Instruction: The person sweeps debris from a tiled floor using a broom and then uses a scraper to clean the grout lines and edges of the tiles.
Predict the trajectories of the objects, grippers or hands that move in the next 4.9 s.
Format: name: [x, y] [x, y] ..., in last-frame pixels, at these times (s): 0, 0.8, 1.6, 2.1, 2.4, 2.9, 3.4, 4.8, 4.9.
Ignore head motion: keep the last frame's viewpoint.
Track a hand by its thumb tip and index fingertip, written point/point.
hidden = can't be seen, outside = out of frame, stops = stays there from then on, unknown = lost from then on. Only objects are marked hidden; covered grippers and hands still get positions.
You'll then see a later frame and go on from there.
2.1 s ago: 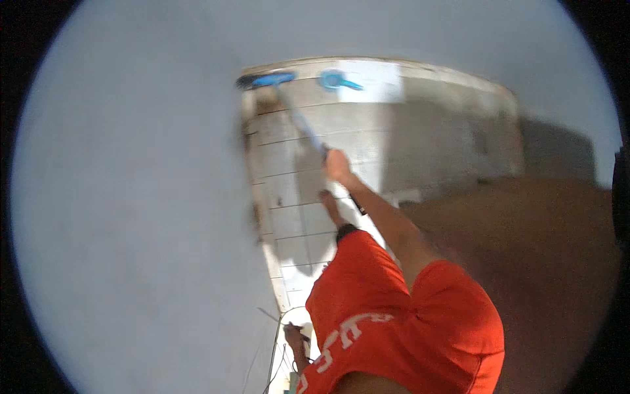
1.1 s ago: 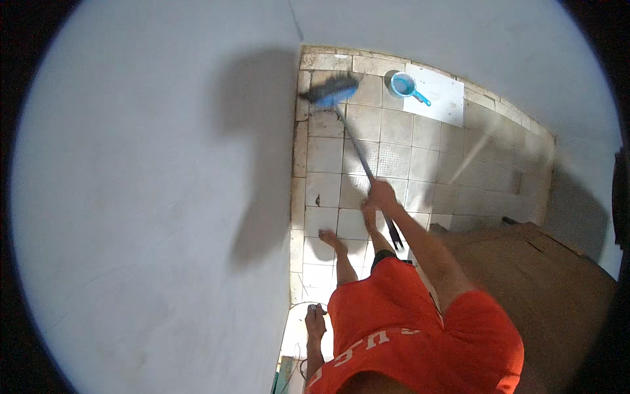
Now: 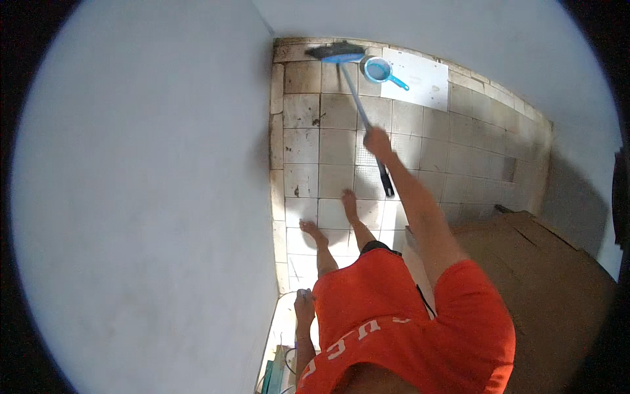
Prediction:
blue broom with black bristles: [355, 96] [324, 42] [310, 230] [352, 112] [374, 178] [408, 134] [323, 78] [368, 79] [347, 69]
light blue plastic water dipper: [379, 70] [379, 70] [379, 70] [379, 70] [379, 70] [379, 70] [379, 70] [331, 42] [318, 45]
metal scraper: [301, 288] [304, 296] [304, 298] [307, 286] [286, 258] [289, 136] [374, 68] [330, 47] [318, 51]
left hand: [308, 290]/[309, 296] [320, 304]/[318, 307] [316, 305]/[317, 306] [318, 301]/[320, 304] [299, 273]/[302, 277] [301, 150]/[298, 161] [379, 81]/[370, 83] [349, 63]/[339, 58] [336, 67]/[328, 62]
right hand: [366, 136]/[370, 138] [352, 39]/[348, 35] [343, 212]/[338, 209] [374, 124]/[377, 123] [408, 176]/[409, 173] [440, 154]/[436, 149] [372, 122]/[385, 98] [406, 133]/[402, 136] [386, 120]/[384, 125]

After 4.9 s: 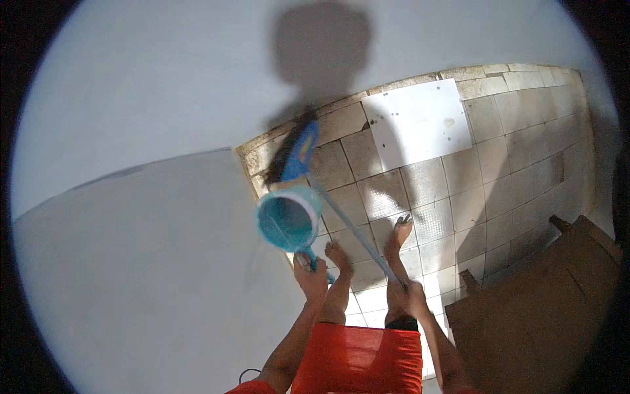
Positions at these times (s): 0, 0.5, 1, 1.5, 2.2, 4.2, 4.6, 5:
blue broom with black bristles: [340, 217] [321, 215] [352, 205] [393, 229] [441, 210] [479, 181] [492, 250] [530, 144]
light blue plastic water dipper: [289, 220] [242, 274] [230, 279] [239, 283] [259, 264] [416, 58] [506, 55] [548, 79]
metal scraper: [291, 244] [246, 295] [230, 298] [238, 304] [254, 297] [394, 51] [515, 52] [565, 86]
white rectangular sheet: [417, 124] [417, 124] [417, 124] [434, 137] [444, 179] [377, 318] stops
left hand: [319, 260]/[309, 253] [268, 312]/[260, 306] [256, 319]/[248, 312] [262, 323]/[252, 313] [283, 317]/[272, 313] [378, 128]/[373, 104] [515, 135]/[510, 117] [560, 147]/[559, 129]
right hand: [398, 282]/[398, 282] [362, 280]/[366, 268] [378, 272]/[385, 270] [402, 300]/[405, 297] [444, 288]/[443, 281] [456, 218]/[458, 213] [449, 310]/[452, 302] [515, 171]/[511, 173]

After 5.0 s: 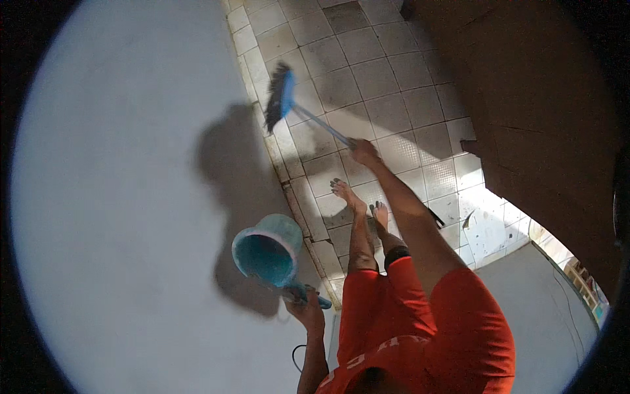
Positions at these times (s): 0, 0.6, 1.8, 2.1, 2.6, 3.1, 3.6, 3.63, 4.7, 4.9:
blue broom with black bristles: [325, 126] [446, 75] outside outside outside outside outside outside outside outside
light blue plastic water dipper: [268, 254] [227, 171] [201, 29] outside outside outside outside outside outside outside
metal scraper: [273, 287] [235, 207] [205, 34] outside outside outside outside outside outside outside
left hand: [309, 288]/[300, 288] [278, 209]/[265, 210] [248, 10]/[237, 18] outside outside outside outside outside outside outside
right hand: [353, 154]/[357, 151] [477, 110]/[480, 108] outside outside outside outside outside outside outside outside

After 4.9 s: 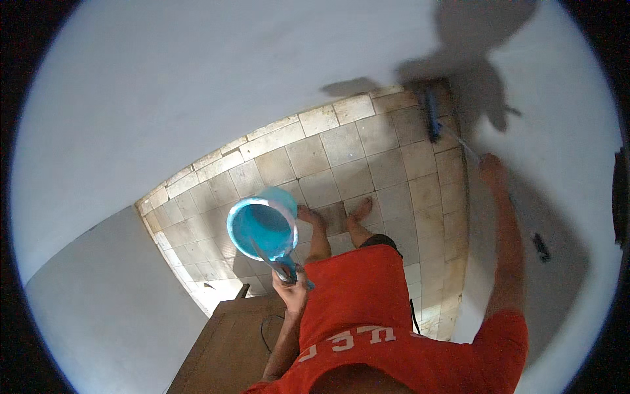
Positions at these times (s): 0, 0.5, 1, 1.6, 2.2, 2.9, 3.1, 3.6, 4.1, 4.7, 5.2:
blue broom with black bristles: [467, 148] [358, 147] [302, 171] [336, 160] [308, 166] [311, 182] [261, 197] [307, 187] [272, 185] [314, 177] [250, 229]
light blue plastic water dipper: [263, 227] [251, 231] [245, 232] [243, 238] [248, 246] [258, 254] [260, 257] [265, 260] [295, 242] [295, 250] [267, 260]
metal scraper: [267, 260] [255, 257] [252, 252] [254, 256] [262, 259] [270, 266] [274, 267] [278, 266] [310, 239] [309, 244] [275, 256]
left hand: [299, 269]/[290, 269] [285, 260]/[270, 256] [277, 252]/[269, 251] [273, 250]/[266, 251] [278, 245]/[272, 249] [283, 246]/[281, 253] [284, 245]/[282, 253] [281, 240]/[283, 246] [304, 216]/[305, 224] [299, 221]/[304, 228] [263, 230]/[266, 236]
right hand: [474, 157]/[478, 152] [364, 158]/[365, 154] [329, 175]/[329, 171] [349, 170]/[351, 165] [348, 170]/[348, 164] [335, 185]/[336, 179] [280, 193]/[282, 188] [308, 165]/[309, 170] [267, 168]/[266, 171] [310, 167]/[313, 167] [244, 217]/[244, 215]

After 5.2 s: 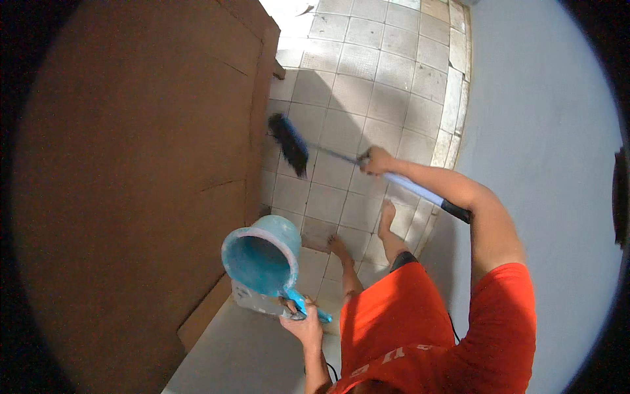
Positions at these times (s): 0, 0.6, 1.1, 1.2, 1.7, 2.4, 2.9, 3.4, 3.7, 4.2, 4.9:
blue broom with black bristles: [343, 158] [366, 259] [411, 143] [401, 106] [432, 296] [413, 86] [513, 180] [448, 44] [508, 60] [453, 5] outside
light blue plastic water dipper: [262, 257] [261, 249] [264, 230] [253, 221] [261, 181] [289, 103] outside outside outside outside outside
metal scraper: [261, 302] [263, 299] [259, 280] [244, 275] [240, 233] [250, 144] [304, 14] outside outside outside outside
left hand: [309, 300]/[297, 309] [312, 297]/[294, 293] [304, 286]/[289, 284] [298, 284]/[281, 281] [304, 253]/[275, 240] [325, 176]/[290, 159] [385, 62]/[354, 48] outside outside outside outside
right hand: [365, 167]/[367, 165] [396, 265]/[398, 264] [439, 166]/[439, 163] [428, 149]/[431, 146] [435, 351]/[436, 347] [434, 129]/[436, 132] [526, 220]/[527, 221] [492, 77]/[493, 82] [547, 104]/[548, 107] [485, 25]/[487, 28] [514, 4]/[516, 6]

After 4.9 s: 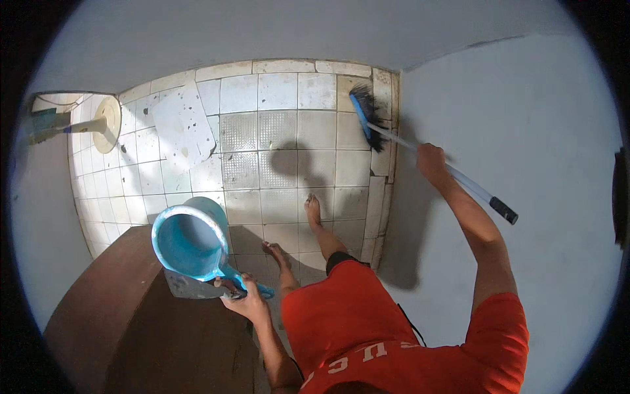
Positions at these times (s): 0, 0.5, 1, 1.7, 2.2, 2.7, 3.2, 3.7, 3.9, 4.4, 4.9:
blue broom with black bristles: [404, 143] [413, 99] [284, 67] [216, 54] [179, 60] [211, 66] [356, 132] [240, 123] [215, 115] [307, 182] [191, 124]
light blue plastic water dipper: [192, 239] [184, 226] [177, 215] [178, 220] [184, 221] [176, 223] [167, 216] [156, 217] [152, 213] [122, 207] [144, 234]
metal scraper: [196, 288] [197, 274] [195, 260] [201, 258] [208, 259] [201, 266] [185, 262] [171, 263] [163, 262] [120, 262] [154, 284]
left hand: [243, 274]/[227, 274] [239, 255]/[223, 256] [230, 237]/[214, 242] [229, 233]/[216, 240] [233, 229]/[221, 238] [229, 231]/[214, 240] [219, 230]/[204, 238] [210, 228]/[196, 237] [207, 222]/[188, 231] [169, 198]/[156, 222] [184, 211]/[181, 239]
right hand: [420, 156]/[423, 154] [434, 110]/[437, 108] [310, 61]/[312, 60] [236, 32]/[239, 31] [189, 48]/[191, 44] [233, 53]/[238, 51] [418, 157]/[418, 148] [296, 140]/[299, 135] [278, 122]/[271, 115] [304, 173]/[295, 170] [211, 104]/[213, 100]

